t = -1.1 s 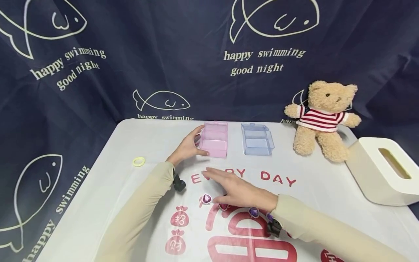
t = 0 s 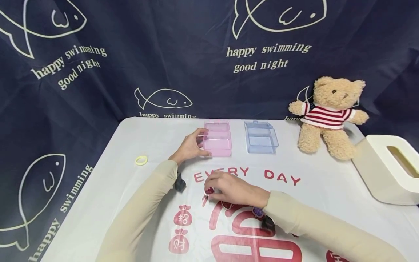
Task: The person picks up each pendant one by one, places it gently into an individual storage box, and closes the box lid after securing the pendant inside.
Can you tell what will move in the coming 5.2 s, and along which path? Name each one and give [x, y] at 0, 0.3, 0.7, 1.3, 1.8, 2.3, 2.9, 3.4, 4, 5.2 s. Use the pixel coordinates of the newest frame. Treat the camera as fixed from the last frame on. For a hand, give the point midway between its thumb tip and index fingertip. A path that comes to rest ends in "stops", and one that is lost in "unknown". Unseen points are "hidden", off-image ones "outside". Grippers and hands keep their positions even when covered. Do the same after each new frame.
pink heart pendant: [209, 191] [210, 169] [212, 142] [212, 141] [214, 150] stops
pink heart pendant: [227, 205] [227, 205] [227, 205] [227, 205] [227, 205] [227, 205] [227, 205] [226, 203] [225, 186] [215, 137]
right hand: [211, 196] [211, 172] [213, 145] [214, 143] [217, 143] [223, 142] [225, 194] [228, 206] [228, 190] [218, 139]

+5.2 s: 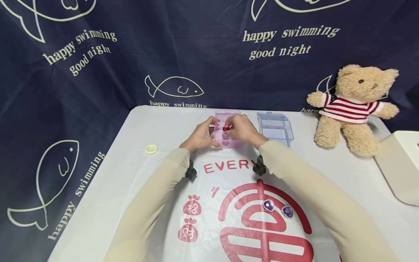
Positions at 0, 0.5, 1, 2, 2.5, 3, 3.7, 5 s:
purple heart pendant: [268, 205] [268, 205] [268, 205] [268, 205] [268, 205] [270, 204] [282, 176] [275, 133]
translucent blue hinged box: [276, 130] [276, 130] [276, 130] [276, 130] [276, 130] [283, 134] stops
left hand: [224, 135] [224, 135] [224, 135] [276, 126] [274, 129] [278, 134] stops
right hand: [230, 132] [231, 136] [232, 135] [281, 153] [276, 193] [273, 206] [287, 179] [280, 134]

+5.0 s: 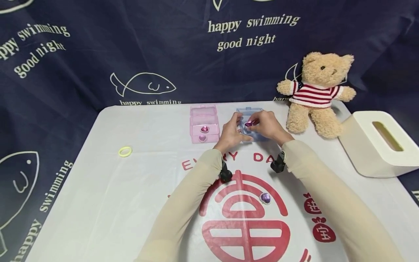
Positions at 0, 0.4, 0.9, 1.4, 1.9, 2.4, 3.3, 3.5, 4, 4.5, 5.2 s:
purple heart pendant: [265, 198] [265, 198] [265, 198] [265, 198] [265, 198] [265, 198] [263, 194] [265, 175] [266, 132] [258, 123] [257, 128]
right hand: [254, 126] [252, 129] [253, 128] [259, 126] [265, 173] [267, 200] [267, 196] [266, 179] [267, 133] [261, 125] [262, 131]

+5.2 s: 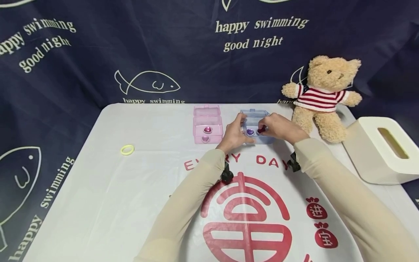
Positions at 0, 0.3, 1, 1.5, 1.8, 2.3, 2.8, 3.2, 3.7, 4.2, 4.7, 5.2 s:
left hand: [255, 129] [255, 129] [255, 129] [255, 128] [255, 129] [255, 129] [254, 129] [257, 128] [257, 125] [257, 124] [225, 110] [202, 123]
right hand: [266, 133] [266, 133] [270, 106] [275, 107] [278, 96] [274, 109] [272, 127] [271, 130] [271, 128] [271, 127] [269, 106] [233, 103]

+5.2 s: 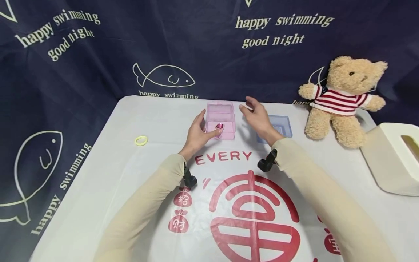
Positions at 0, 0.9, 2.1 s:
right hand: [248, 101] [238, 100] [231, 117]

